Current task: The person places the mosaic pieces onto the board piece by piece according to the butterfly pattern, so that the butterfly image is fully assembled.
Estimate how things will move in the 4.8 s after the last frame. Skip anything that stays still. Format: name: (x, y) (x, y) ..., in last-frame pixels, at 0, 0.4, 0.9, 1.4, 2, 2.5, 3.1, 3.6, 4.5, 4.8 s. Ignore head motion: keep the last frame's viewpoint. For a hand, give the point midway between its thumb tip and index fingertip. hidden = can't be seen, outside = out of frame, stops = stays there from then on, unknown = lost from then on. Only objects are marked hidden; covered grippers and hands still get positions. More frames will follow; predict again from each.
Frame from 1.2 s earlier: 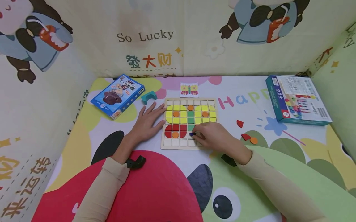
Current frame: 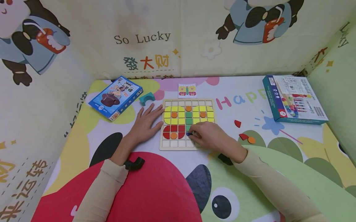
red quarter-circle mosaic piece: (238, 123) (238, 123) (238, 123) (238, 123) (238, 122) (203, 133) (197, 135) stops
right hand: (189, 139) (190, 138) (199, 135) (235, 125) (238, 126) (206, 138) (200, 141) (196, 138) (202, 138) (220, 135)

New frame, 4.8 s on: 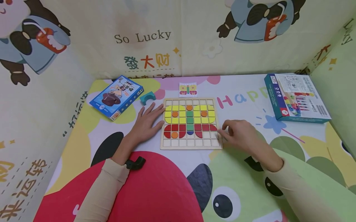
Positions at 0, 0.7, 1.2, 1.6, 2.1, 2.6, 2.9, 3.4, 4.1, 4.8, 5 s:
orange round mosaic piece: (253, 139) (253, 139) (247, 133) (217, 135) (207, 135) stops
red quarter-circle mosaic piece: (246, 136) (246, 136) (246, 136) (246, 136) (246, 136) (246, 136) (245, 135) (243, 135) (240, 134) (239, 137) (238, 137)
right hand: (222, 135) (254, 143) (248, 137) (219, 138) (209, 138) (209, 138) (220, 135) (244, 136) (243, 140) (239, 141) (238, 141)

